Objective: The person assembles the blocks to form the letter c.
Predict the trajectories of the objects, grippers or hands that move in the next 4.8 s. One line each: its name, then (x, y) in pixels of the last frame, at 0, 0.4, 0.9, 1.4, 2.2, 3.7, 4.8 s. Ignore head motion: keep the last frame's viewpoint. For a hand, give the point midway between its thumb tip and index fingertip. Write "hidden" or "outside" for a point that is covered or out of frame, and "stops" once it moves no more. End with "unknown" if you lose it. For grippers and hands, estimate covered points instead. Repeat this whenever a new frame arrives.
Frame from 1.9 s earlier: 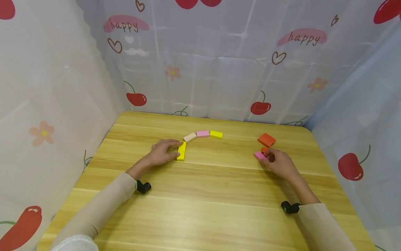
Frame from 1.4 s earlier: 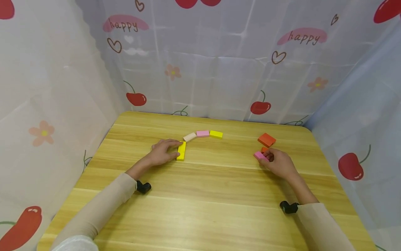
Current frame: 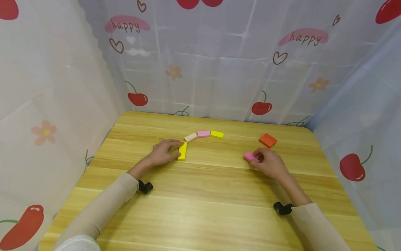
pink rectangular block: (251, 158) (247, 159) (239, 160) (229, 161) (215, 164) (191, 166) (186, 166)
right hand: (254, 160) (249, 161) (240, 161) (232, 163) (218, 166) (193, 168) (188, 167)

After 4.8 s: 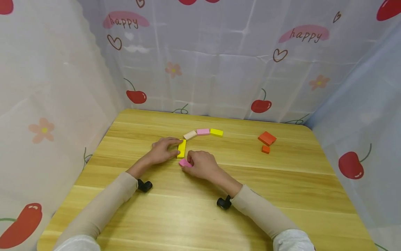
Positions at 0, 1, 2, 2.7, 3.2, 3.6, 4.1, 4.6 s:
right hand: (188, 166) (186, 164) (222, 153) (262, 143) (271, 140) stops

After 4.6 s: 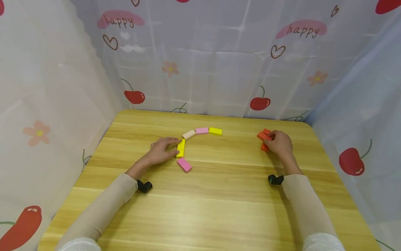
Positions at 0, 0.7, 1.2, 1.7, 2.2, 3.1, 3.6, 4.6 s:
orange rectangular block: (264, 137) (264, 137) (265, 137) (262, 138) (259, 141) (251, 147) (246, 151) (231, 158)
right hand: (268, 138) (269, 138) (269, 139) (267, 140) (262, 143) (255, 149) (250, 152) (236, 159)

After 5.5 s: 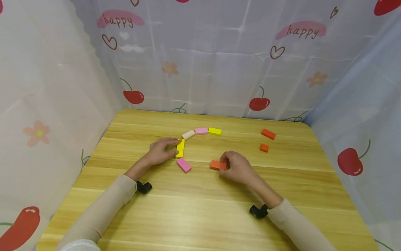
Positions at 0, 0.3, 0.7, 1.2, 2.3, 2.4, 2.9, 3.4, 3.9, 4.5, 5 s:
orange rectangular block: (218, 165) (214, 168) (210, 170) (203, 172) (198, 172) stops
right hand: (222, 167) (218, 170) (214, 172) (208, 173) (202, 175) (201, 175) (200, 175) (201, 175) (216, 161) (240, 148) (262, 140)

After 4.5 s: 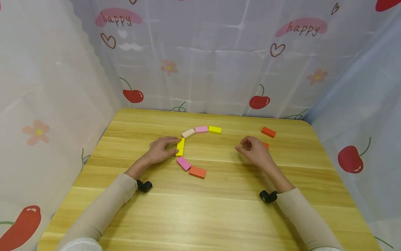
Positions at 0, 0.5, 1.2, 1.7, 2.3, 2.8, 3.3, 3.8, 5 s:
red-orange rectangular block: (268, 132) (268, 132) (268, 132) (269, 133) (267, 132) (268, 133) (268, 134) (264, 136) (250, 141)
right hand: (240, 146) (262, 139) (275, 134) (274, 133) (273, 133) (273, 135) (272, 136) (268, 137) (256, 143)

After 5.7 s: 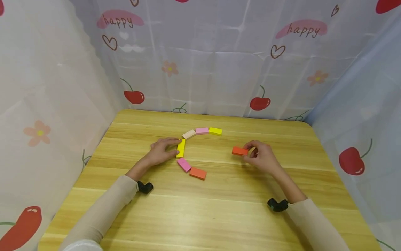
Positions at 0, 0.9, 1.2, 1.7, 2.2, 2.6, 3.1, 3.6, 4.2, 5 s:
red-orange rectangular block: (240, 151) (227, 168) (222, 172) (217, 175) stops
right hand: (246, 154) (232, 169) (227, 173) (222, 176) (221, 177) (220, 177) (219, 177) (223, 176) (241, 161) (266, 147)

